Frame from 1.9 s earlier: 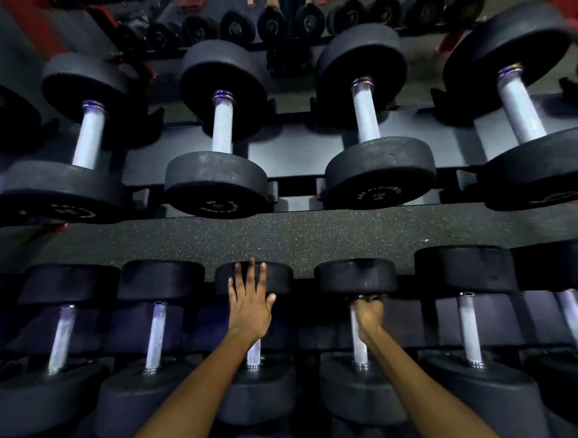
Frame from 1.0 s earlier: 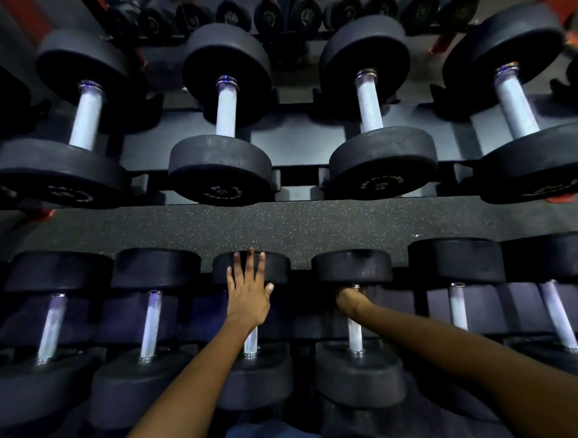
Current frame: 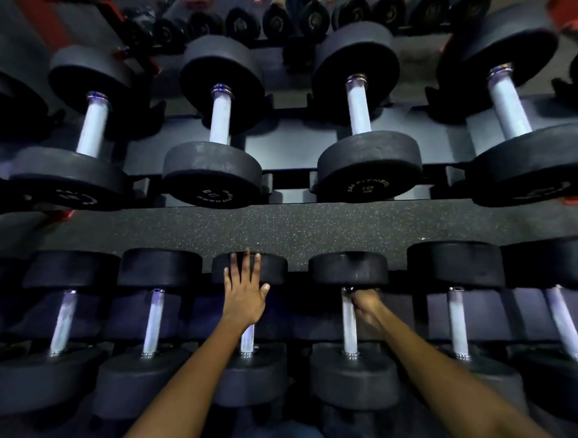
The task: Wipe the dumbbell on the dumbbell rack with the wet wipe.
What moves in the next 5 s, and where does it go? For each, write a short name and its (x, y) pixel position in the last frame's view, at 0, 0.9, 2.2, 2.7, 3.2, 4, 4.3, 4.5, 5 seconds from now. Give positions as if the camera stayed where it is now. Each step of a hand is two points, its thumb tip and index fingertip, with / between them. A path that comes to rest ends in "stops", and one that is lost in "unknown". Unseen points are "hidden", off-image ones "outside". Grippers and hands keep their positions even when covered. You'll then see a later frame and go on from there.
white wet wipe: hidden (480, 326) (469, 348) (468, 350) (466, 349) (463, 347) (453, 347) (475, 340) (474, 302)
left hand: (268, 282)/(254, 254) (379, 276)/(360, 250) (377, 276)/(358, 249) (378, 278)/(358, 250) (379, 275)/(359, 249) (378, 277)/(359, 250) (378, 276)/(358, 248) (379, 276)/(359, 249) (375, 283)/(358, 253)
right hand: (347, 298)/(343, 293) (486, 333)/(479, 326) (467, 353)/(460, 356) (472, 355)/(469, 354) (456, 348)/(451, 350) (484, 360)/(467, 354) (466, 358)/(458, 352) (473, 334)/(473, 331) (474, 310)/(476, 307)

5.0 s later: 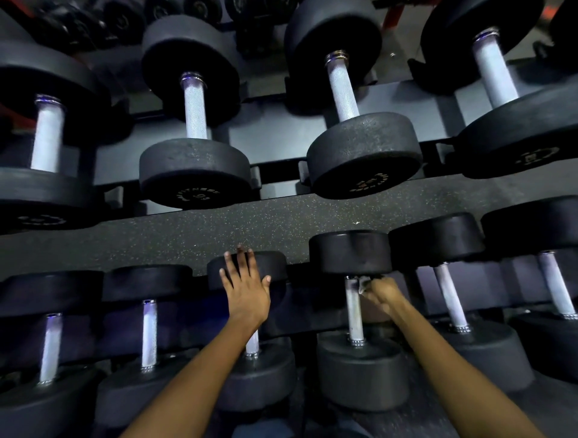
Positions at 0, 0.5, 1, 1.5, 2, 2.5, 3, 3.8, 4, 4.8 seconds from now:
white wet wipe: (364, 284) (363, 305) (360, 325) (344, 299) (343, 321) hidden hidden (341, 289) (383, 292) hidden
right hand: (366, 292)/(363, 290) (366, 317)/(367, 326) (363, 329)/(358, 333) (357, 303)/(351, 299) (348, 318)/(344, 315) (351, 306)/(352, 306) (341, 319)/(343, 314) (346, 302)/(341, 284) (386, 295)/(387, 294) (340, 285)/(340, 280)

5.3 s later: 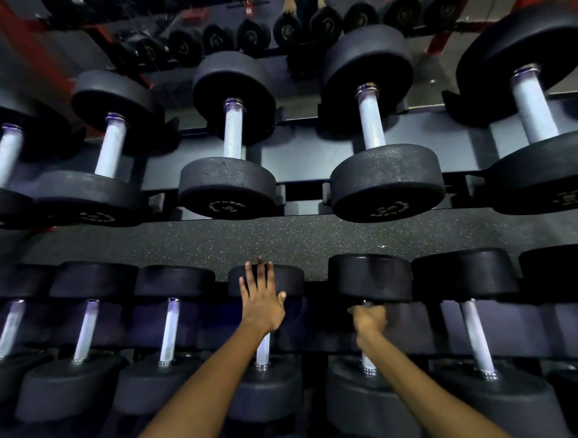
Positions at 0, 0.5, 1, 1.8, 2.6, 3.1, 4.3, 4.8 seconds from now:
white wet wipe: hidden (341, 310) (356, 310) (381, 309) (382, 310) (378, 358) (505, 346) (496, 360)
left hand: (281, 289)/(263, 261) (281, 289)/(264, 261) (282, 288)/(264, 261) (281, 289)/(265, 262) (282, 289)/(265, 261) (283, 288)/(266, 260) (407, 286)/(394, 256) (398, 296)/(389, 263)
right hand: (346, 308)/(355, 309) (354, 312)/(345, 306) (376, 333)/(374, 330) (382, 315)/(377, 307) (383, 316)/(384, 306) (381, 360)/(374, 363) (510, 348)/(506, 353) (503, 357)/(496, 364)

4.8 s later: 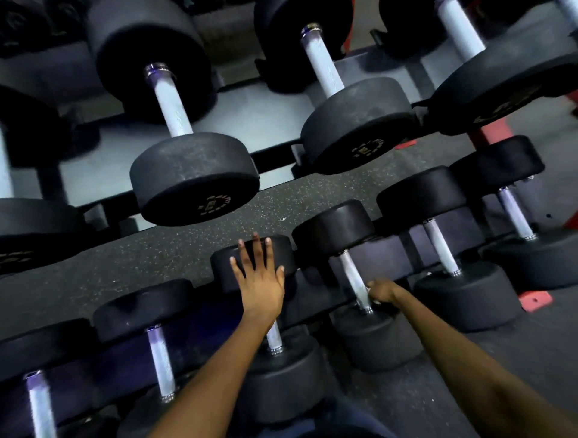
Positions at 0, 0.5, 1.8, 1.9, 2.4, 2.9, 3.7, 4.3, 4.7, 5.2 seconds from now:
white wet wipe: (371, 294) (376, 298) (360, 310) (359, 312) (378, 286) (359, 302) (360, 265) (358, 262) stops
right hand: (375, 291)/(373, 298) (372, 292)/(376, 301) (359, 308)/(360, 306) (367, 311)/(366, 309) (379, 289)/(378, 295) (371, 309)/(372, 302) (361, 259)/(365, 273) (358, 266)/(362, 272) (357, 268)/(354, 273) (360, 276)/(353, 273)

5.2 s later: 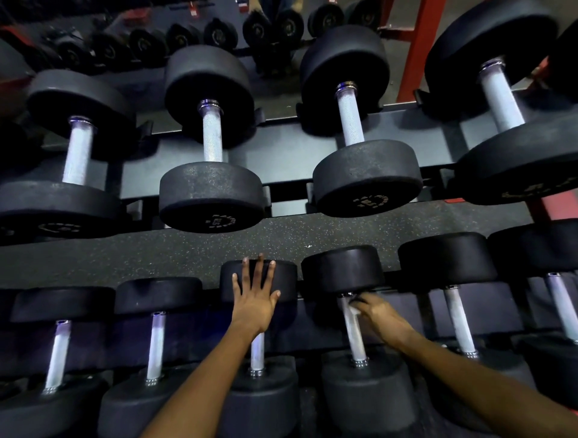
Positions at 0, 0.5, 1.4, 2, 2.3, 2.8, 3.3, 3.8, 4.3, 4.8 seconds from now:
white wet wipe: (354, 309) (346, 340) (361, 357) (347, 322) (340, 306) hidden hidden hidden (357, 312) (336, 301)
right hand: (356, 324)/(352, 319) (355, 329)/(337, 322) (374, 360)/(361, 353) (343, 305)/(344, 304) (337, 319)/(335, 312) (346, 303)/(344, 301) (326, 303)/(344, 297) (331, 307)/(330, 305) (354, 311)/(350, 316) (360, 316)/(354, 314)

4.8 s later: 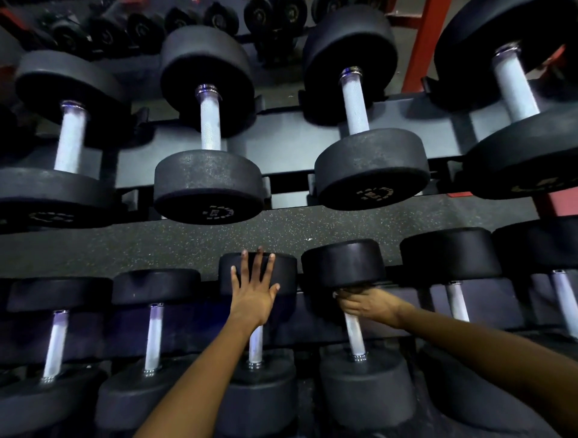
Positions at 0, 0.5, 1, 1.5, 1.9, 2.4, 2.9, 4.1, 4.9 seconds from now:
white wet wipe: (336, 295) (375, 300) (369, 298) (364, 296) (359, 294) (362, 324) (365, 334) (447, 263) (445, 239)
left hand: (280, 281)/(270, 252) (277, 284)/(267, 254) (278, 282)/(266, 255) (277, 283)/(268, 254) (277, 283)/(268, 253) (276, 281)/(267, 252) (276, 281)/(267, 251) (429, 256)/(438, 265) (420, 226)/(430, 228)
right hand: (360, 311)/(354, 309) (376, 299)/(369, 299) (353, 294)/(350, 289) (338, 298)/(338, 297) (360, 298)/(363, 296) (363, 330)/(361, 328) (367, 340)/(362, 340) (455, 260)/(457, 251) (459, 243)/(460, 236)

